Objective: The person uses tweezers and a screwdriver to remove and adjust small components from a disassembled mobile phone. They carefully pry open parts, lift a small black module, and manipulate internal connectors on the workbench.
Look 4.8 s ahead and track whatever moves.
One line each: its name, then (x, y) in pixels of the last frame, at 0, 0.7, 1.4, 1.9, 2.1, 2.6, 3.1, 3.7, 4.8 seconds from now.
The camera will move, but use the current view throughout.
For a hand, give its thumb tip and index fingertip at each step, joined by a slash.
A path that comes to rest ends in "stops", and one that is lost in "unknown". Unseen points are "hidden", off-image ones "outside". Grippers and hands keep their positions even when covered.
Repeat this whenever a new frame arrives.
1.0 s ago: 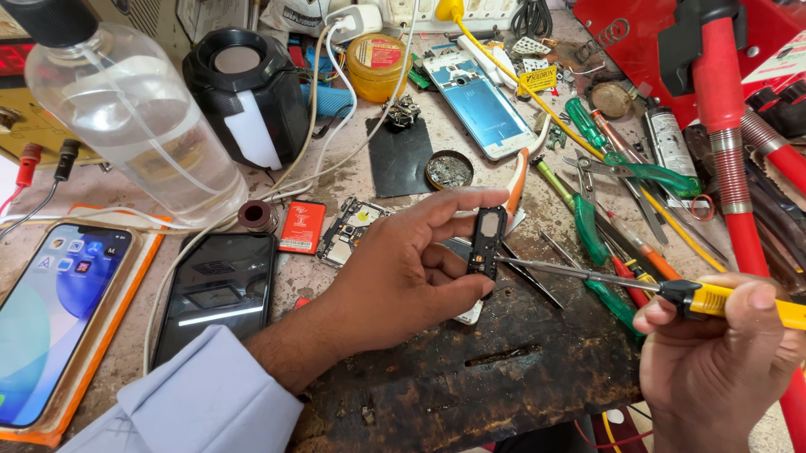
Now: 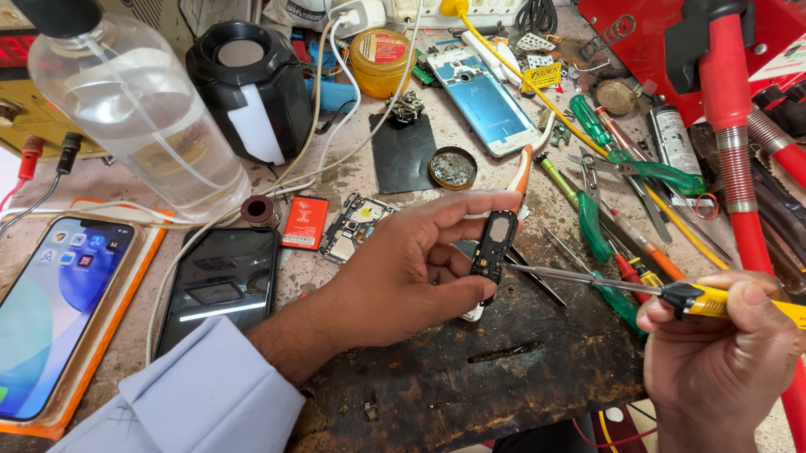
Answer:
right hand: (752, 298)/(715, 308) (743, 297)/(713, 307) (764, 300)/(721, 312) stops

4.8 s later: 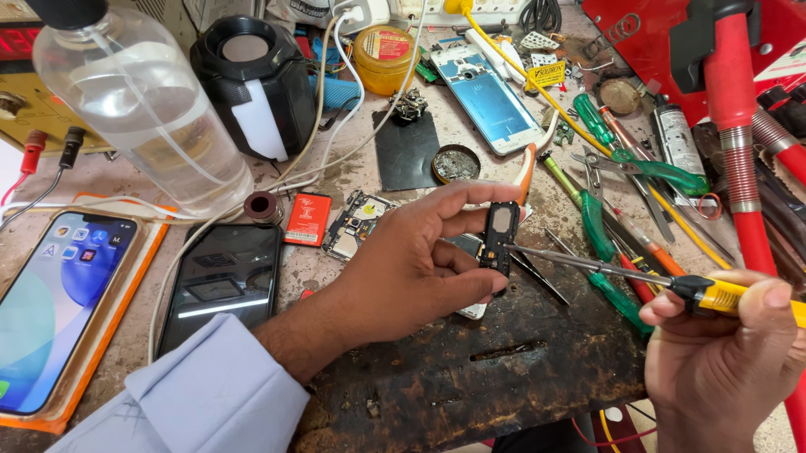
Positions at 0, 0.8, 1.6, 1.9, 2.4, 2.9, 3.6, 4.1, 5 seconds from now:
right hand: (768, 306)/(714, 305) (766, 307)/(712, 307) (766, 308)/(709, 310) (758, 306)/(709, 311) (772, 319)/(721, 317) (761, 316)/(720, 318) (751, 314)/(719, 315) (753, 316)/(719, 315) (769, 323)/(718, 317)

